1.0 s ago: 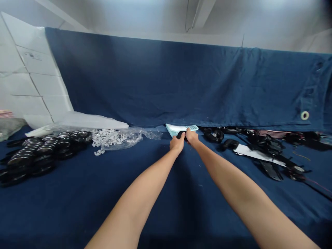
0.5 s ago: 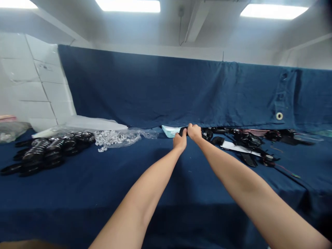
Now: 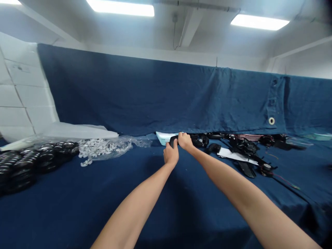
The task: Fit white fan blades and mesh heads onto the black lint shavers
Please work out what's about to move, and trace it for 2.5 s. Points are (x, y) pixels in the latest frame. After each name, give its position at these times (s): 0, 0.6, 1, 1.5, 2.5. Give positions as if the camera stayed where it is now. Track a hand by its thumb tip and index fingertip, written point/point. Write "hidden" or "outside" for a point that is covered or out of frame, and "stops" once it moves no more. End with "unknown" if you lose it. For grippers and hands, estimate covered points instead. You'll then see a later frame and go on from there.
black lint shaver: (173, 142) (175, 141) (173, 141) (168, 139) (179, 154)
left hand: (175, 144)/(172, 143) (176, 141)/(174, 141) (175, 141)/(173, 141) (170, 140)/(167, 139) (176, 143)/(180, 147)

